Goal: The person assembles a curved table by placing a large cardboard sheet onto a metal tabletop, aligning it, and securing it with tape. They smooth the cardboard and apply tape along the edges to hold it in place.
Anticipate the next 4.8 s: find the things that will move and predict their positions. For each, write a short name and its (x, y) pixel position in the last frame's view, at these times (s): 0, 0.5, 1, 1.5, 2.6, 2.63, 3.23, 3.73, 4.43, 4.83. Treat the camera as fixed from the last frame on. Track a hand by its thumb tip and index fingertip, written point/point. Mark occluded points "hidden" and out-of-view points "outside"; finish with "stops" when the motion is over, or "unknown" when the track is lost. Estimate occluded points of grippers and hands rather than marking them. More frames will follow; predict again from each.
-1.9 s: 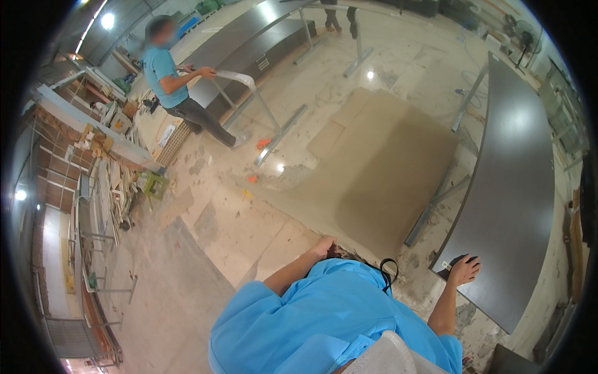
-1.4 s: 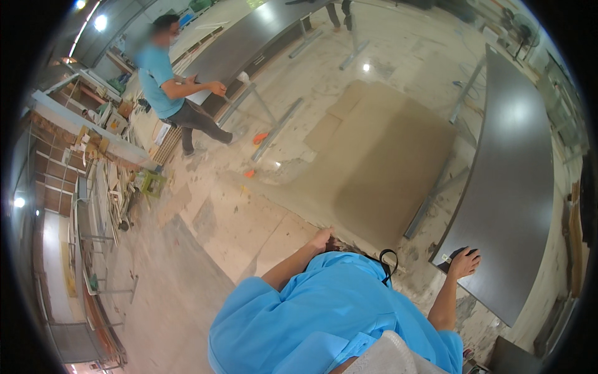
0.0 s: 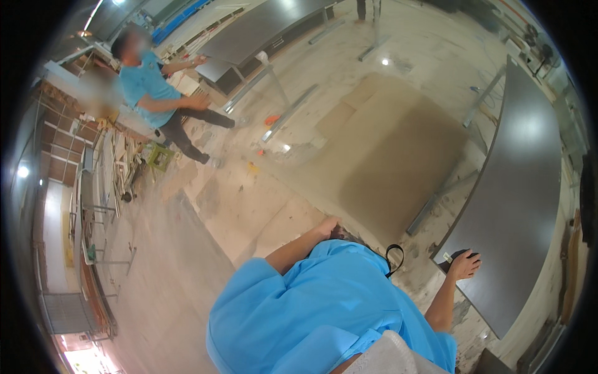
large corrugated cardboard sheet: (383, 164) (382, 164) (382, 162) (385, 162) (391, 167) (390, 167) (387, 164) (386, 164) (398, 122) (375, 83)
left hand: (341, 217)/(341, 223) (340, 219)/(340, 223) (340, 220)/(338, 224) (339, 220)/(339, 224) (341, 219)/(343, 223) (341, 219)/(344, 223) (340, 219)/(341, 222) (338, 219)/(339, 222) (333, 207)/(334, 211) (317, 181)/(316, 182)

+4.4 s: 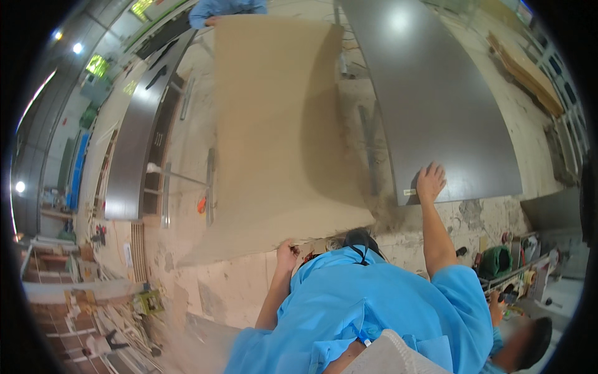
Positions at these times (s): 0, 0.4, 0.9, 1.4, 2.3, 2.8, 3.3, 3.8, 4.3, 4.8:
large corrugated cardboard sheet: (278, 131) (236, 120) (237, 97) (253, 67) (299, 90) (314, 122) (313, 101) (314, 104) (334, 150) (357, 171)
dark gray tabletop panel: (435, 93) (435, 93) (435, 93) (435, 93) (435, 93) (437, 96) (434, 83) (436, 88) (445, 94) (441, 115)
left hand: (290, 239)/(293, 241) (260, 232)/(261, 233) (232, 214)/(232, 213) (237, 201)/(232, 197) (250, 197)/(251, 192) (269, 237)/(263, 236) (276, 216)/(270, 217) (271, 203)/(268, 202) (323, 226)/(318, 225) (426, 242)/(424, 237)
right hand: (424, 169)/(436, 163) (434, 191)/(448, 183) (436, 191)/(438, 198) (460, 189)/(448, 188) (463, 191)/(449, 190) (464, 190)/(450, 186) (465, 188)/(448, 185) (474, 182)/(456, 181) (495, 175)/(480, 179) (478, 179)/(462, 182)

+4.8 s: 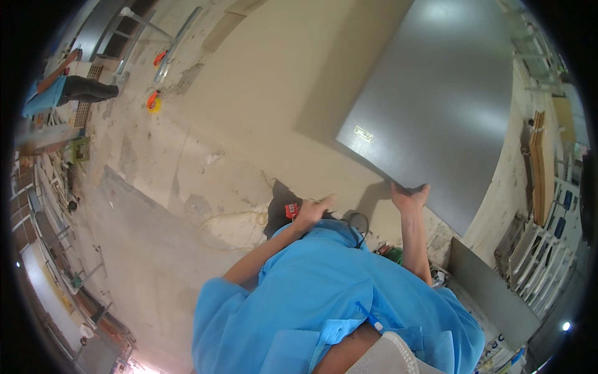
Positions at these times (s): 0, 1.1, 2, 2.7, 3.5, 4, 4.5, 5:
large corrugated cardboard sheet: (304, 79) (318, 60) (299, 46) (295, 86) (294, 89) (307, 65) (326, 43) (313, 42)
dark gray tabletop panel: (439, 98) (434, 108) (439, 85) (428, 95) (426, 93) (428, 82) (434, 71) (434, 71)
left hand: (331, 198)/(332, 192) (335, 190)/(339, 198) (246, 143)/(248, 141) (321, 195)/(320, 193) (327, 200)/(326, 198) (331, 203)/(331, 204) (331, 207)/(331, 197) (251, 164)/(266, 162)
right hand: (430, 183)/(412, 172) (368, 210)/(348, 221) (420, 186)/(409, 174) (426, 182)/(410, 165) (424, 182)/(408, 168) (421, 180)/(401, 174) (288, 188)/(300, 159) (283, 183)/(281, 173)

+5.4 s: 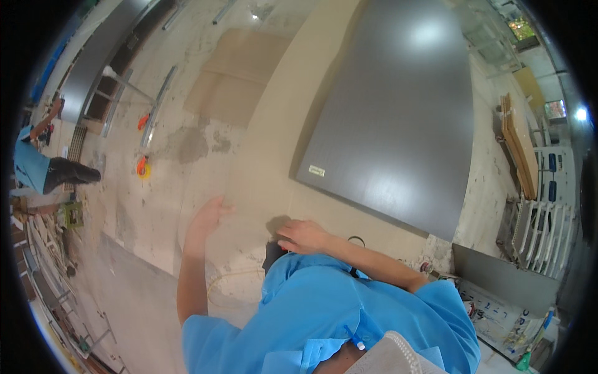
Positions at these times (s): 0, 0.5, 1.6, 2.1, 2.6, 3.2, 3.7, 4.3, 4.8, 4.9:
large corrugated cardboard sheet: (294, 98) (296, 92) (285, 134) (284, 133) (290, 120) (313, 98) (304, 97) (301, 106) (301, 83) (303, 85)
dark gray tabletop panel: (402, 108) (406, 107) (402, 121) (403, 123) (407, 114) (405, 90) stops
left hand: (234, 207)/(237, 200) (227, 210)/(232, 202) (225, 208)/(228, 201) (224, 210)/(227, 203) (228, 215)/(233, 206) (256, 223)/(257, 214) (204, 199)/(208, 187) (305, 207)/(307, 197) (354, 208)/(361, 184) (356, 205)/(362, 184)
right hand: (286, 242)/(285, 230) (396, 200)/(384, 192) (408, 204)/(394, 199) (409, 206)/(394, 200) (406, 206)/(392, 202) (340, 196)/(344, 198) (360, 245)/(348, 246) (389, 180)/(383, 181) (377, 216)/(374, 217) (364, 207)/(359, 201)

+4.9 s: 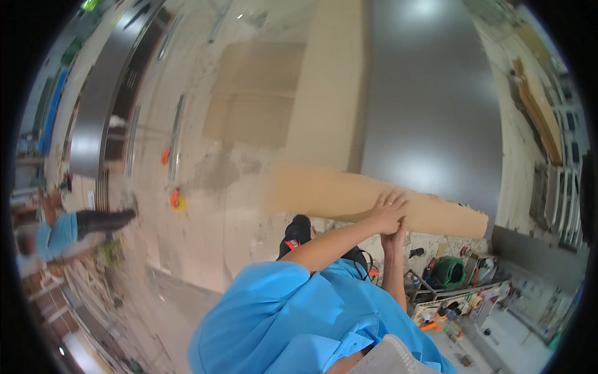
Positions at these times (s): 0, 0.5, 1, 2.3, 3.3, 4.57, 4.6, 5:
large corrugated cardboard sheet: (332, 103) (365, 104) (469, 167) (345, 65) (339, 50) (331, 94) (330, 92) (332, 83)
folded corrugated cardboard sheet: (254, 93) (254, 93) (254, 93) (257, 64) outside (236, 39) (235, 37) (234, 44)
left hand: (404, 223)/(407, 200) (243, 146)/(245, 148) (270, 154)/(272, 155) (236, 65)/(236, 67) unknown
right hand: (410, 220)/(403, 213) (422, 226)/(413, 221) (432, 258)/(422, 256) (412, 233)/(404, 231) (407, 231)/(399, 226) (408, 234)/(399, 235) (409, 234)/(399, 234) (403, 231)/(399, 246)

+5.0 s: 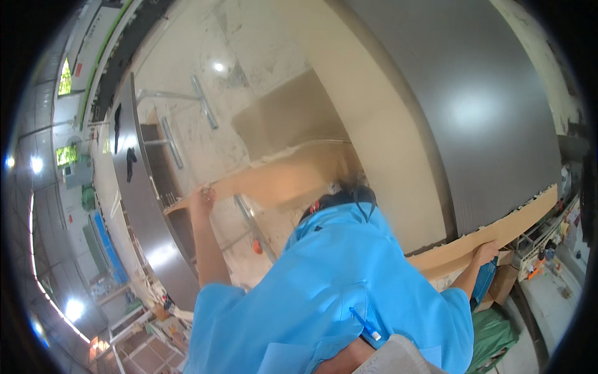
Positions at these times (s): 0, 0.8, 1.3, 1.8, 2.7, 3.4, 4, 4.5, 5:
large corrugated cardboard sheet: (378, 126) (300, 53) stops
folded corrugated cardboard sheet: (276, 178) (241, 203) (236, 168) (243, 86) (315, 70) (261, 91) (237, 78) (252, 104) (236, 143)
left hand: (204, 183)/(205, 184) (208, 195)/(212, 193) (192, 171)/(183, 174) (257, 142)/(241, 128) (299, 119)/(282, 105) (304, 130)/(288, 124) (207, 16)/(161, 27) (216, 45)/(193, 36) (270, 155)/(264, 140)
right hand: (496, 237)/(496, 247) (270, 191)/(281, 177) (255, 112)/(270, 109) outside outside (262, 5)/outside (135, 12)/outside (262, 87)/(265, 82) (170, 87)/(174, 78)

